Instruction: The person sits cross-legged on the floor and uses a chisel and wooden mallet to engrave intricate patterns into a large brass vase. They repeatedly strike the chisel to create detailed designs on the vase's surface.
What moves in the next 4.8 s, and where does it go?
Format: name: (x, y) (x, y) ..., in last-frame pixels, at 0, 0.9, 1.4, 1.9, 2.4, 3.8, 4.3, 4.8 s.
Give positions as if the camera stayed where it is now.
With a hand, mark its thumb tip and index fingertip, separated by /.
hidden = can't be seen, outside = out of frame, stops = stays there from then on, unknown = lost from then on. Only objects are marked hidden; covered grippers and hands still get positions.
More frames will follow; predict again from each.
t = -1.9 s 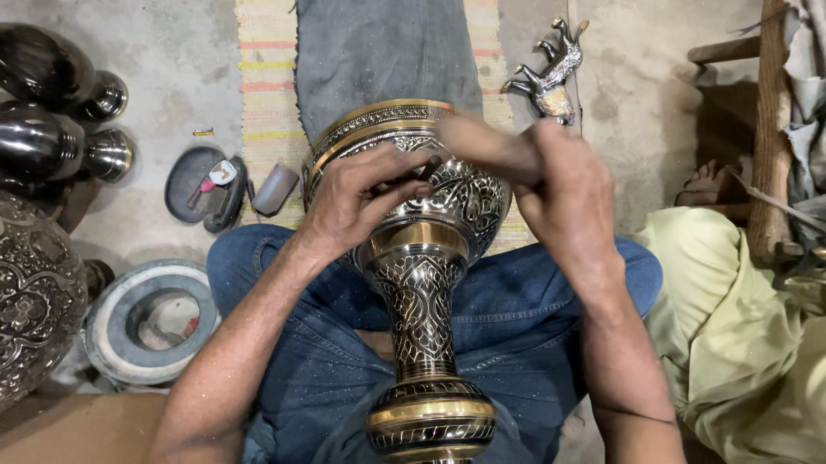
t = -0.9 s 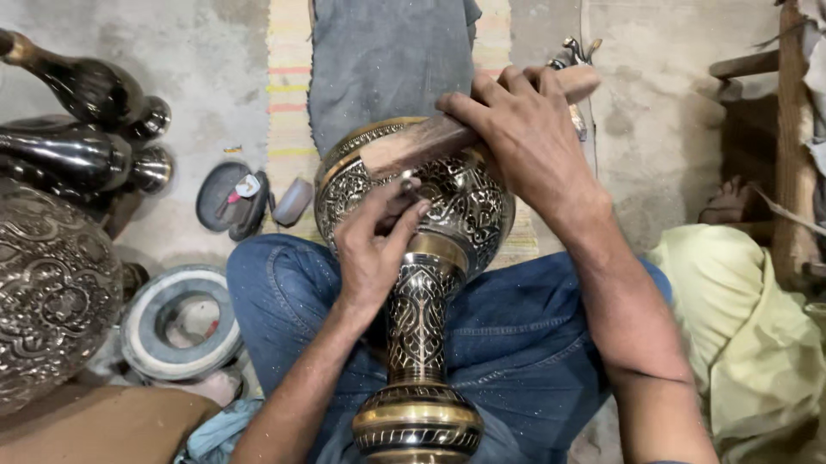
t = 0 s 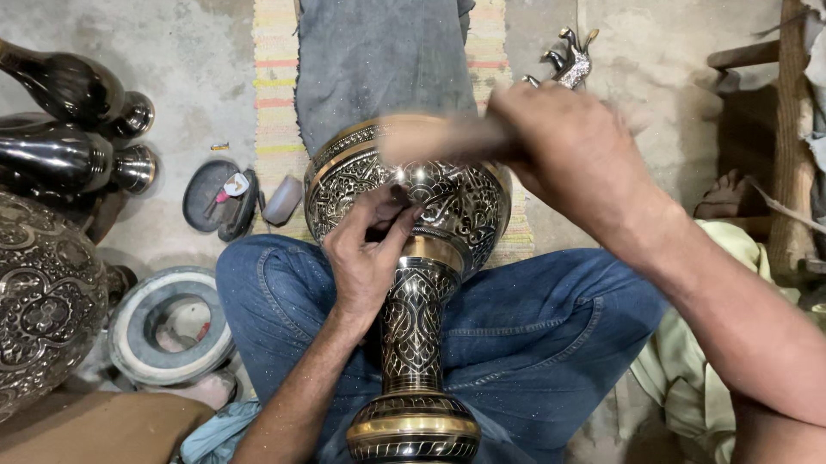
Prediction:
wooden mallet stick: (497, 137) (510, 145) (515, 150) (508, 151) (500, 159) (514, 162) (505, 170) (503, 180)
small metal chisel: (399, 197) (401, 203) (408, 208) (405, 202) (412, 203) (408, 215) stops
left hand: (411, 213)/(396, 191) (411, 215)/(401, 195) (417, 217)/(401, 200) (413, 220)/(405, 195) (417, 219)/(405, 198) (413, 218)/(407, 203) (413, 220)/(410, 207) (412, 219)/(412, 210)
right hand: (486, 151)/(503, 121) (504, 150)/(520, 123) (509, 155)/(516, 133) (505, 153)/(518, 131) (498, 177)/(513, 147) (516, 161)/(521, 144) (516, 183)/(515, 155) (516, 181)/(513, 165)

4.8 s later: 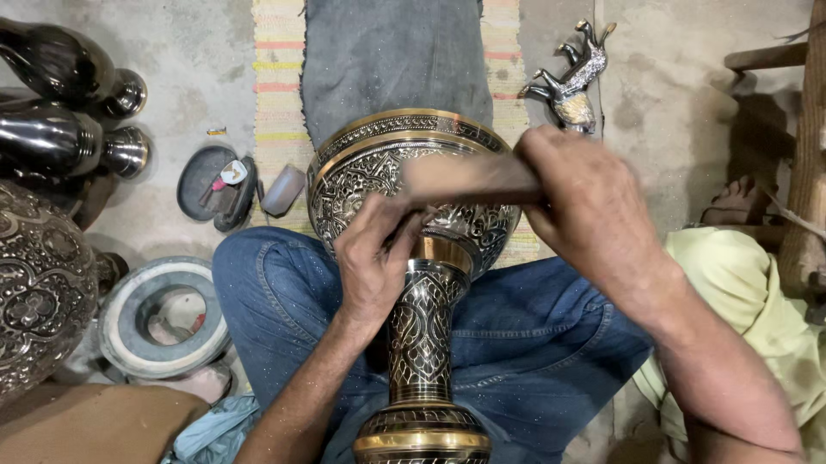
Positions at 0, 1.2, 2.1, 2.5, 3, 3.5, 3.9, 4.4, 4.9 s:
wooden mallet stick: (514, 179) (493, 175) (471, 125) (543, 54) (513, 80) (490, 131) (503, 101) (483, 120) (571, 63)
small metal chisel: (416, 215) (407, 160) (400, 166) (420, 160) (419, 154) (413, 163) (424, 152) (413, 159) (424, 153)
left hand: (416, 216)/(416, 207) (411, 188)/(403, 146) (416, 191)/(409, 175) (417, 188)/(414, 153) (416, 185)/(413, 151) (417, 186)/(403, 173) (420, 180)/(417, 145) (423, 182)/(421, 159) (420, 180)/(421, 145)
right hand: (527, 181)/(524, 165) (447, 217)/(502, 187) (479, 144)/(460, 100) (495, 115)/(513, 110) (485, 131)/(499, 88) (498, 145)/(496, 115) (498, 145)/(500, 120) (482, 141)/(497, 113) (518, 102)/(521, 116)

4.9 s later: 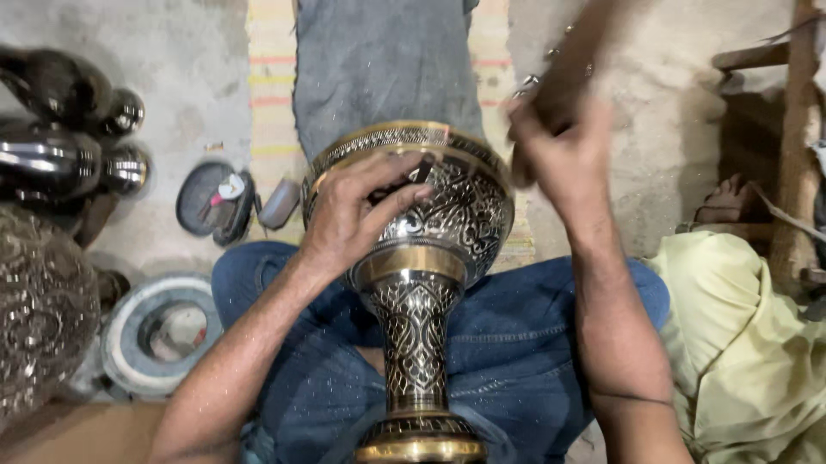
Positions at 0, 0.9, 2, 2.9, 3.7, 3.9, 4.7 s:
wooden mallet stick: (565, 77) (512, 137) (505, 107) (525, 94) (494, 156) stops
small metal chisel: (423, 170) (420, 178) (418, 165) (414, 175) (402, 188) stops
left hand: (421, 197)/(420, 162) (421, 198)/(425, 161) (411, 199)/(413, 168) (412, 203)/(409, 165) (412, 206)/(408, 174) stops
right hand: (515, 117)/(518, 130) (520, 127)/(517, 118) (506, 155)/(506, 127) (503, 136)/(531, 118) (508, 164)/(505, 129) (501, 173)/(495, 128) (505, 170)/(498, 138)

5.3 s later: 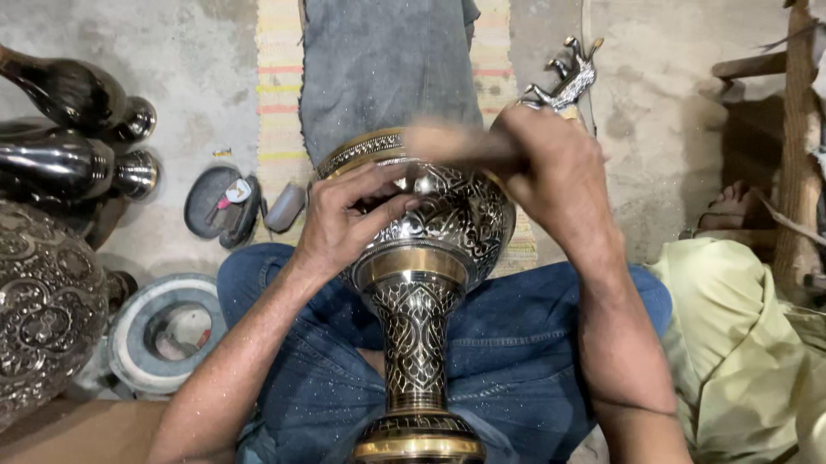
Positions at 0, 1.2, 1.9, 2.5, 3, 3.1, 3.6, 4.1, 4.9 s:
wooden mallet stick: (493, 148) (483, 149) (488, 154) (488, 151) (499, 116) (487, 146) (482, 133) (545, 77) (486, 125)
right hand: (493, 157)/(506, 135) (502, 159)/(499, 144) (503, 173)/(497, 122) (501, 171)/(492, 118) (491, 161)/(505, 122) (500, 169)/(493, 118) (493, 154)/(481, 108) (491, 122)/(507, 119) (499, 159)/(491, 137)

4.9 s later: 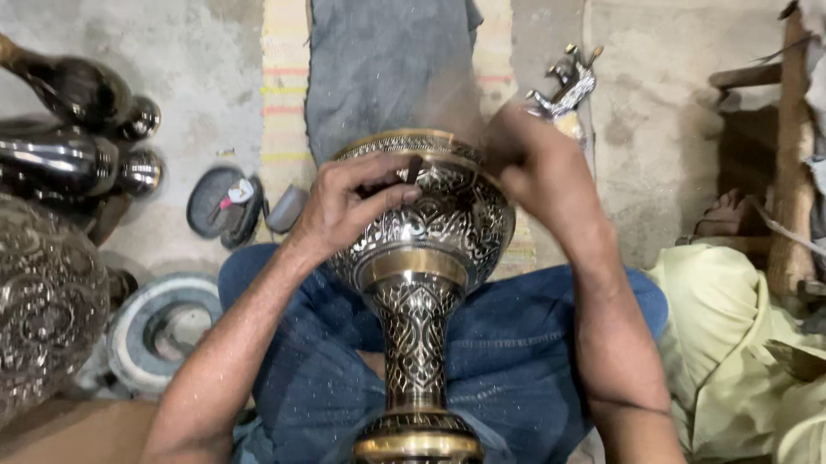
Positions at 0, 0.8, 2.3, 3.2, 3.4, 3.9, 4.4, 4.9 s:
wooden mallet stick: (490, 131) (496, 134) (519, 111) (487, 137) (486, 136) (491, 158) (503, 153) (540, 105)
left hand: (409, 198)/(413, 167) (408, 196)/(412, 166) (410, 195)/(418, 166) (405, 190)/(423, 162) (406, 192)/(424, 162) (406, 198)/(415, 181) (435, 199)/(424, 169) (429, 193)/(416, 173)
right hand: (503, 165)/(495, 143) (498, 168)/(504, 140) (492, 151)/(511, 115) (498, 172)/(492, 142) (501, 170)/(494, 138) (510, 173)/(501, 135) (498, 167)/(494, 136) (528, 95)/(526, 80)

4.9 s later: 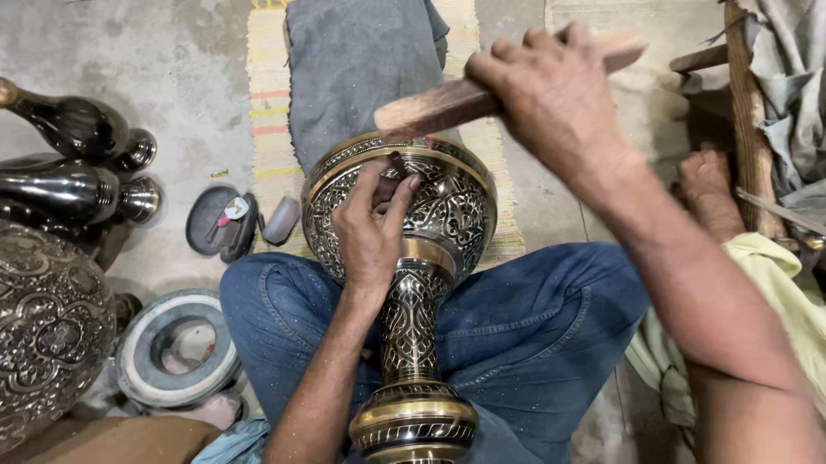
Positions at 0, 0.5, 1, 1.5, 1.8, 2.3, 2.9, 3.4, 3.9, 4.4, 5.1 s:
wooden mallet stick: (501, 88) (493, 110) (491, 105) (480, 85) (486, 119) (486, 110) (488, 124) (475, 106) (493, 77) (471, 135) (483, 138)
small metal chisel: (398, 168) (398, 170) (400, 168) (403, 159) (403, 172) (406, 161) (406, 173) (410, 160) (408, 161) (409, 172) (412, 178)
left hand: (410, 180)/(395, 163) (410, 183)/(397, 163) (408, 182)/(396, 157) (411, 183)/(397, 156) (412, 183)/(404, 163) (414, 183)/(404, 153) (418, 182)/(409, 172) (416, 182)/(404, 149) (419, 181)/(405, 151) (420, 187)/(413, 164) (420, 191)/(415, 174)
right hand: (489, 80)/(485, 67) (485, 106)/(476, 88) (481, 114)/(484, 93) (474, 119)/(480, 90) (482, 119)/(487, 102) (494, 122)/(485, 95) (485, 130)/(486, 108) (488, 126)/(484, 96) (476, 134)/(482, 102) (482, 147)/(491, 128) (489, 143)/(486, 128)

